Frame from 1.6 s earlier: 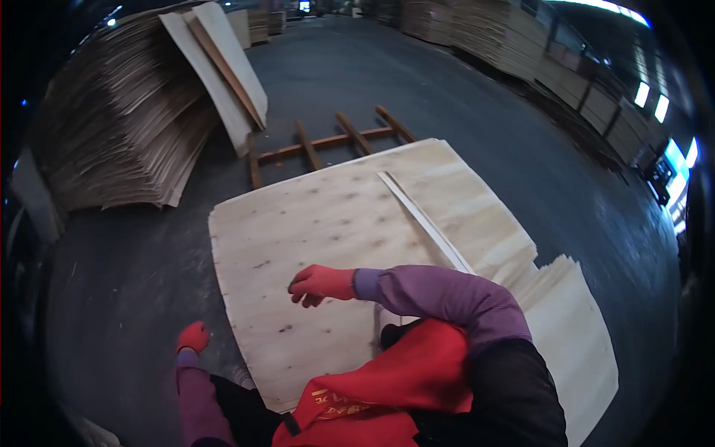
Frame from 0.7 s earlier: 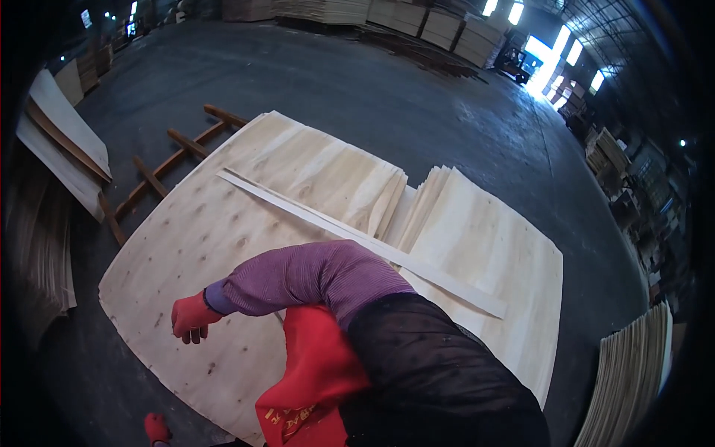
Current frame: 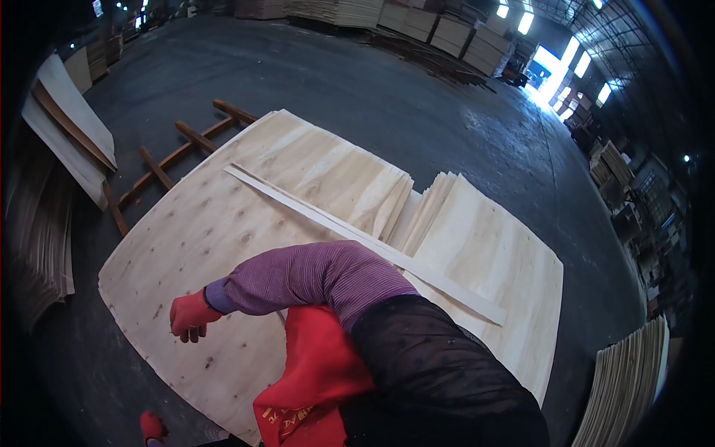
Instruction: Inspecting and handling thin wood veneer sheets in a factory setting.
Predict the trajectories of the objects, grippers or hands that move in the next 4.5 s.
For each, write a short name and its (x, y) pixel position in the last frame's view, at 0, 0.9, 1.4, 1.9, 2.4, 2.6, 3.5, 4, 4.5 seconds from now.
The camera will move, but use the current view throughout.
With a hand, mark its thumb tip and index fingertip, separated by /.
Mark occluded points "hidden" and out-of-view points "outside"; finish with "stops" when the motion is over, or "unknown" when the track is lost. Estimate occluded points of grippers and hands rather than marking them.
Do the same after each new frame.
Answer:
left hand: (155, 418)/(156, 419) (157, 419)/(149, 417) (151, 411)/(146, 416) (140, 410)/(139, 411) (141, 404)/(141, 411) (140, 405)/(140, 404) (151, 413)/(144, 413) (148, 414)/(148, 412) (147, 408)/(148, 412)

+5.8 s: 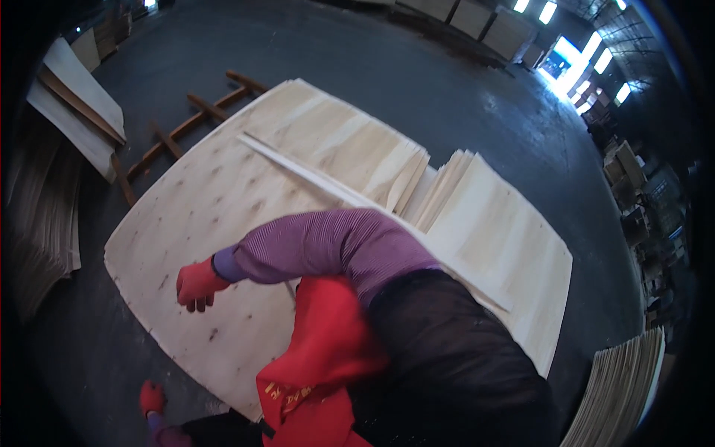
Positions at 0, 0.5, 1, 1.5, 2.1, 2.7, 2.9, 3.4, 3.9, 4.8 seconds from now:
right hand: (183, 304)/(185, 305) (186, 301)/(190, 303) (188, 294)/(193, 296) (193, 295)/(199, 302) (194, 289)/(198, 294) (194, 284)/(198, 288) (195, 291)/(199, 295) (196, 287)/(200, 293) (203, 289)/(207, 292) (204, 285)/(208, 290)

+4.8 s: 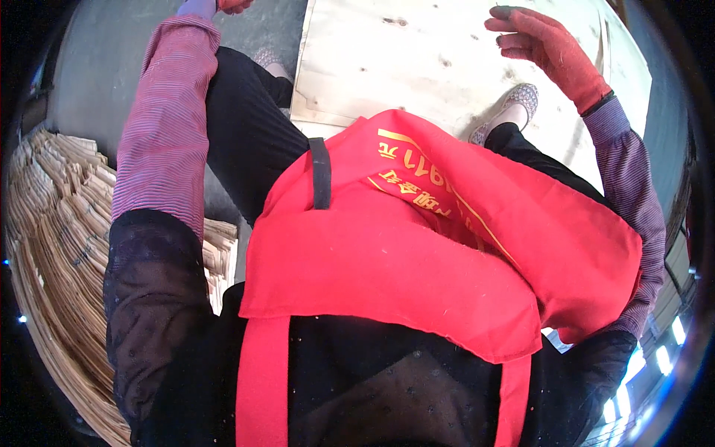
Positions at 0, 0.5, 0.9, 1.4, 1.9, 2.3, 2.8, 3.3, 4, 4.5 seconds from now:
left hand: outside/(247, 2) (255, 1)/(241, 7) outside/(245, 5) (260, 1)/(247, 1) (257, 1)/outside outside (311, 3)/outside (281, 41)/(287, 31) (286, 64)/(289, 48) (290, 64)/(297, 48)

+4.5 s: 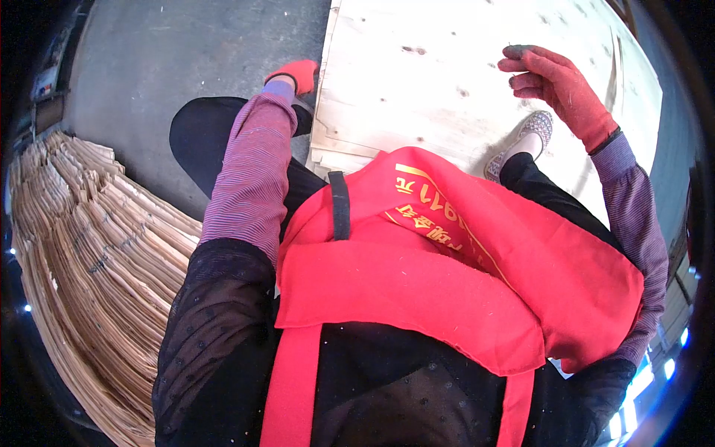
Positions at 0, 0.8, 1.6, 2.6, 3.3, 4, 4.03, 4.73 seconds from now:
thin wood splinter: hidden (509, 50) hidden hidden (465, 47) (464, 65) (463, 65) (450, 52)
left hand: (309, 88)/(315, 72) (311, 95)/(318, 88) (295, 57)/(294, 58) (391, 13)/(403, 10) (448, 37)/(453, 36) (376, 8)/(383, 6) (374, 6)/(382, 4) (436, 40)/(442, 39)

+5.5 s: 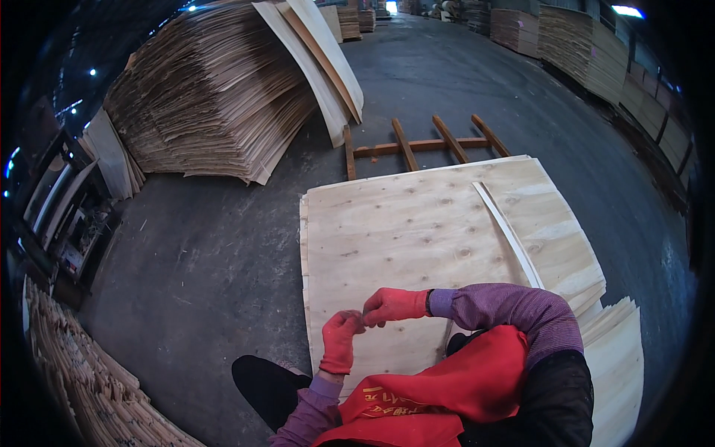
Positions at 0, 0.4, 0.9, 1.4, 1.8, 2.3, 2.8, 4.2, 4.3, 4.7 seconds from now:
left hand: (355, 315)/(358, 315) (355, 316)/(359, 313) (357, 316)/(361, 313) (355, 313)/(358, 316) (357, 315)/(361, 314) (357, 318)/(361, 316) (357, 317)/(361, 319) (249, 298)/(249, 300) (250, 301)/(251, 302) (251, 307)/(251, 308)
right hand: (366, 321)/(369, 324) (367, 320)/(369, 323) (367, 321)/(369, 324) (367, 323)/(369, 326) (368, 322)/(371, 325) (369, 322)/(371, 325) (368, 324)/(373, 327) (373, 306)/(375, 311) stops

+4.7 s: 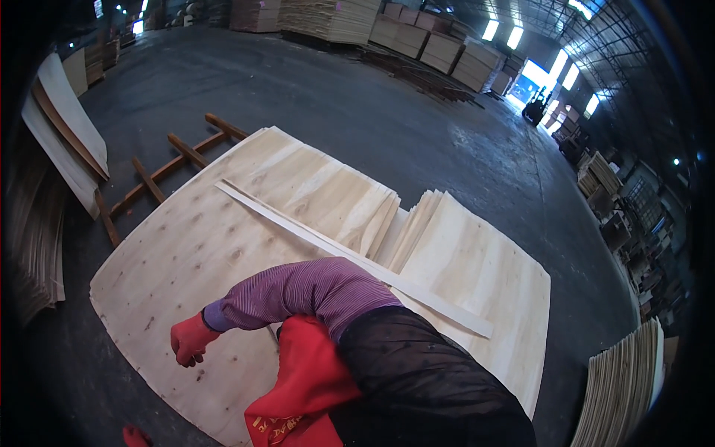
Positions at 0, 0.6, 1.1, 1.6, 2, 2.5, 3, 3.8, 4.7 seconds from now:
left hand: (137, 430)/(138, 431) (182, 381)/(182, 375) (172, 359)/(176, 356) (181, 328)/(189, 335) (175, 319)/(183, 330) (169, 342)/(173, 338) (156, 372)/(161, 371) (146, 411)/(137, 387) (144, 396)/(130, 393)
right hand: (184, 364)/(191, 365) (180, 359)/(177, 356) (157, 349)/(157, 348) (158, 321)/(155, 317) (159, 312)/(159, 312) (158, 331)/(158, 333) (153, 371)/(157, 370) (127, 380)/(134, 384) (120, 366)/(132, 373)

